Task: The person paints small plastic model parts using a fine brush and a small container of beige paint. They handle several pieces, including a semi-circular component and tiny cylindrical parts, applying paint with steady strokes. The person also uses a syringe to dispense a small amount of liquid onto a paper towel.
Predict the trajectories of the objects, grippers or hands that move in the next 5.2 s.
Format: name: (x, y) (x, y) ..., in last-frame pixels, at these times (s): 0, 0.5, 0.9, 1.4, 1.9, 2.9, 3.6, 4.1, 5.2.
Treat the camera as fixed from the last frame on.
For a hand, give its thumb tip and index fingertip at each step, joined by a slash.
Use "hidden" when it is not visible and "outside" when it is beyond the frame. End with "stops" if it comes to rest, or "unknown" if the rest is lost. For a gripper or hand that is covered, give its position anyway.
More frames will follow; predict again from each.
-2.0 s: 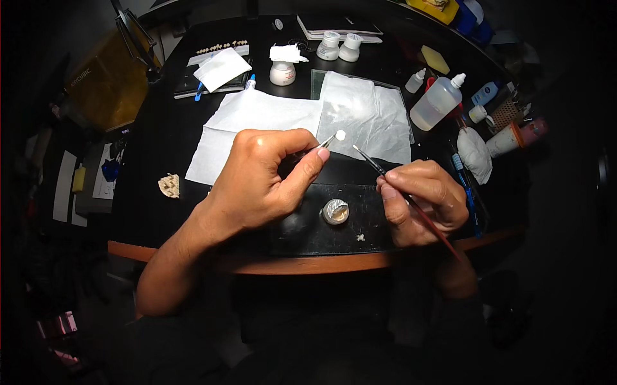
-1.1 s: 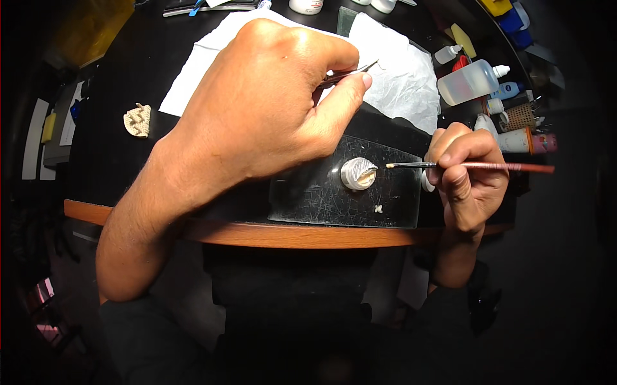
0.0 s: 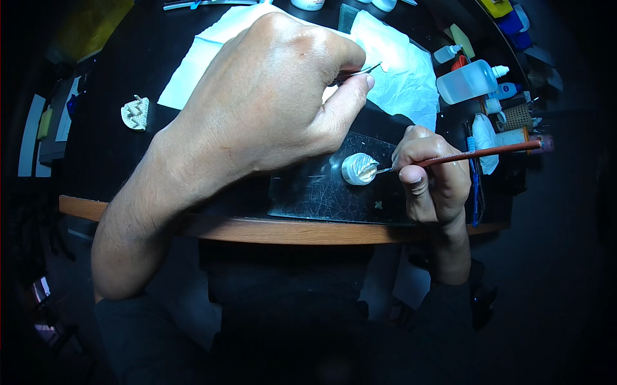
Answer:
fine red-handled paintbrush: (457, 157) (486, 187) (445, 171) (439, 171) (438, 170) (453, 172) (462, 172) (457, 179) (494, 143)
curved metal tweezers: (351, 74) (368, 89) (365, 107) (364, 109) (363, 105) (363, 105) (378, 87) hidden (331, 101)
tiny beige-painted dental crown: (386, 65) (389, 76) (389, 92) (388, 94) (385, 91) (390, 94) (400, 88) hidden (393, 138)
left hand: (357, 77)/(343, 78) (364, 96)/(349, 96) (368, 117)/(344, 124) (359, 117)/(347, 121) (359, 114)/(349, 118) (367, 112)/(345, 120) (378, 81)/(347, 131) unknown
right hand: (392, 178)/(397, 163) (456, 175)/(459, 162) (421, 154)/(433, 142) (415, 150)/(424, 138) (410, 154)/(421, 138) (429, 153)/(438, 141) (440, 155)/(453, 145) (431, 168)/(442, 149) (458, 139)/(449, 136)

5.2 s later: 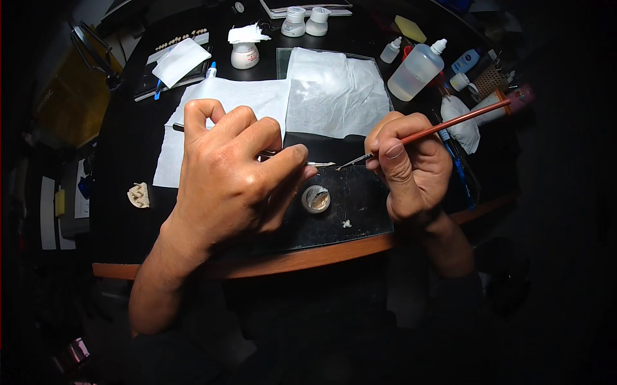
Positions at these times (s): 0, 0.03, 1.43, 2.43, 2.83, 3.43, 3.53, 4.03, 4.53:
fine red-handled paintbrush: (424, 133) (422, 133) (429, 143) (453, 104) (353, 177) (329, 173) (329, 168) (365, 187) (372, 207)
curved metal tweezers: (270, 154) (269, 155) (287, 159) (285, 119) (245, 140) (262, 151) (262, 150) (228, 115) (226, 105)
tiny beige-painted dental crown: (333, 165) (332, 165) (330, 160) (299, 119) (280, 141) (293, 157) (293, 156) (265, 103) (246, 99)
left hand: (302, 170)/(293, 161) (304, 171)/(292, 162) (306, 166)/(291, 164) (275, 126)/(260, 131) (250, 168)/(243, 153) (255, 178)/(251, 162) (254, 177)/(250, 160) (235, 135)/(236, 121) (212, 107)/(221, 116)
right hand: (380, 146)/(377, 145) (378, 147)/(374, 147) (384, 151)/(385, 143) (425, 95)/(420, 101) (345, 180)/(330, 169) (329, 174)/(316, 171) (331, 170)/(319, 166) (379, 180)/(370, 170) (385, 203)/(374, 191)

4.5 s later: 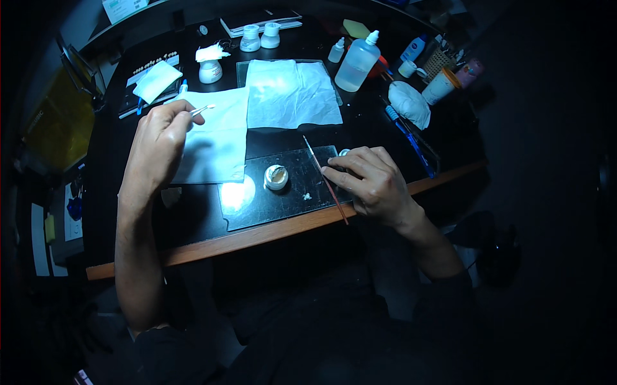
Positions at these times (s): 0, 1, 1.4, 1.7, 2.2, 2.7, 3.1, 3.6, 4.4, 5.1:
curved metal tweezers: (196, 112) (117, 83) (116, 82) (122, 78) (116, 82) (129, 122) (151, 122) (161, 113) (204, 160) (199, 164)
tiny beige-painted dental crown: (211, 106) (127, 69) (123, 71) (128, 67) (123, 68) (131, 58) (150, 60) (179, 74) (225, 161) (220, 165)
blue-labelled firing paste syringe: (183, 90) (183, 90) (183, 84) (183, 80) (182, 62) (216, 100) (193, 98) (219, 110) (293, 128) (351, 121)
small blue syringe cap: (185, 83) (185, 83) (183, 76) (181, 71) (177, 36) (187, 87) (162, 88) (178, 108) (190, 166) (201, 205)
left hand: (184, 113)/(193, 123) (105, 90)/(122, 99) (103, 93)/(124, 99) (109, 90)/(130, 95) (107, 96)/(126, 97) (133, 83)/(151, 89) (166, 83)/(172, 95) (190, 101)/(191, 114) (209, 169)/(192, 179) (213, 197)/(185, 186)
right hand: (342, 181)/(329, 170) (220, 95)/(212, 94) (189, 92)/(196, 79) (185, 85)/(199, 71) (170, 57)/(183, 46) (225, 99)/(209, 78) (206, 102)/(202, 89) (220, 114)/(218, 105) (307, 143)/(307, 137) (358, 127)/(363, 111)

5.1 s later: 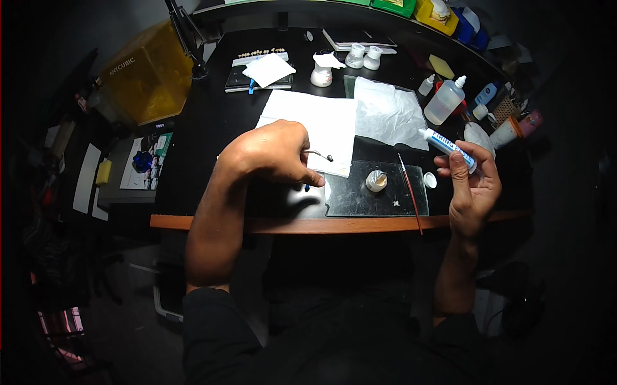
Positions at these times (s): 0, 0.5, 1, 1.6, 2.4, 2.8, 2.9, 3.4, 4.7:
curved metal tweezers: (310, 152) (296, 141) (286, 190) (291, 197) (291, 196) (291, 195) (291, 195) (288, 194) (221, 200)
tiny beige-painted dental crown: (330, 158) (310, 117) (286, 173) (293, 176) (291, 176) (290, 175) (290, 175) (289, 175) (223, 175)
blue-labelled firing paste syringe: (449, 148) (373, 169) (333, 192) (330, 186) (328, 187) (329, 186) (329, 186) (329, 188) (282, 198)
left hand: (318, 183)/(290, 167) (293, 127)/(325, 140) (274, 190)/(302, 178) (280, 191)/(306, 181) (280, 192)/(308, 181) (279, 192)/(307, 181) (279, 192)/(307, 181) (277, 191)/(308, 180) (223, 202)/(232, 188)
right hand: (451, 155)/(454, 143) (378, 179)/(379, 173) (347, 192)/(347, 196) (346, 188)/(345, 192) (348, 186)/(347, 191) (349, 187)/(347, 192) (348, 187)/(347, 192) (348, 192)/(347, 193) (298, 212)/(294, 201)

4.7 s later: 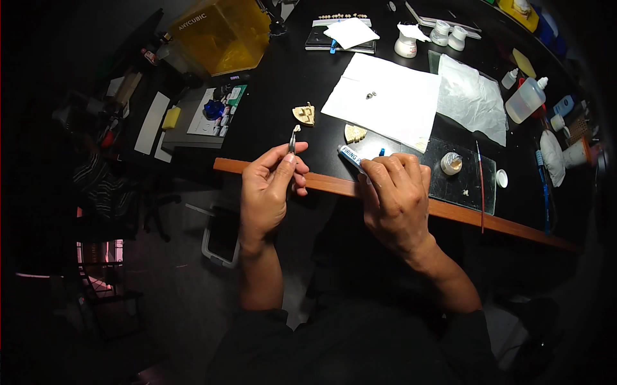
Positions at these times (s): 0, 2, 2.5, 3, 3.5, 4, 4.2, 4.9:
curved metal tweezers: (291, 152) (341, 173) (333, 157) stops
tiny beige-painted dental crown: (297, 128) (310, 151) (305, 147) (303, 156) stops
blue-labelled firing paste syringe: (355, 159) (327, 157) stops
beige honeycomb tray with pegs: (304, 115) (304, 115) (298, 145) stops
left hand: (292, 154)/(304, 142) (306, 156)/(285, 107) (307, 160)/(289, 113) (310, 163)/(290, 117) stops
right hand: (367, 178)/(366, 165) (350, 182)/(347, 174) (337, 166)/(338, 161) (333, 169)/(341, 161) (337, 167)/(342, 162) (337, 168)/(340, 161) stops

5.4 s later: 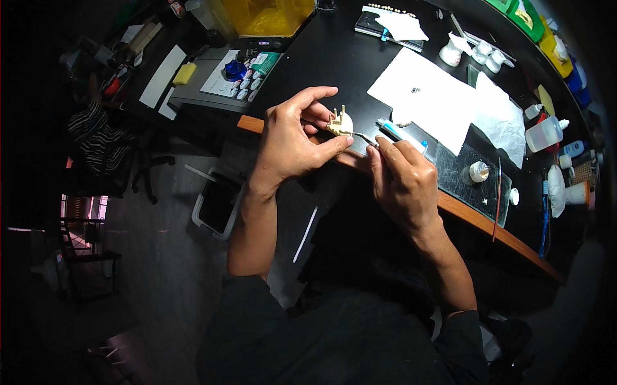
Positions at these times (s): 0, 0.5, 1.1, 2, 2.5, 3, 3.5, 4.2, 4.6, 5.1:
curved metal tweezers: (372, 143) (372, 144) (373, 144) (374, 146) (373, 146) (371, 146) (472, 189) (527, 204) (534, 193) (534, 187)
tiny beige-painted dental crown: (344, 132) (344, 132) (344, 132) (344, 133) (343, 133) (342, 133) (401, 120) (472, 110) (472, 126) (472, 136)
beige honeycomb tray with pegs: (339, 122) (339, 122) (339, 122) (340, 123) (339, 123) (337, 123) (343, 115) (476, 108) (476, 122) (476, 133)
right hand: (374, 152)/(377, 140) (372, 152)/(377, 145) (374, 152)/(380, 137) (371, 152)/(379, 136) (370, 152)/(379, 137) (372, 153)/(377, 138) (471, 199)/(476, 182) (525, 213)/(528, 212) (526, 211)/(528, 199) (499, 206)/(497, 200)

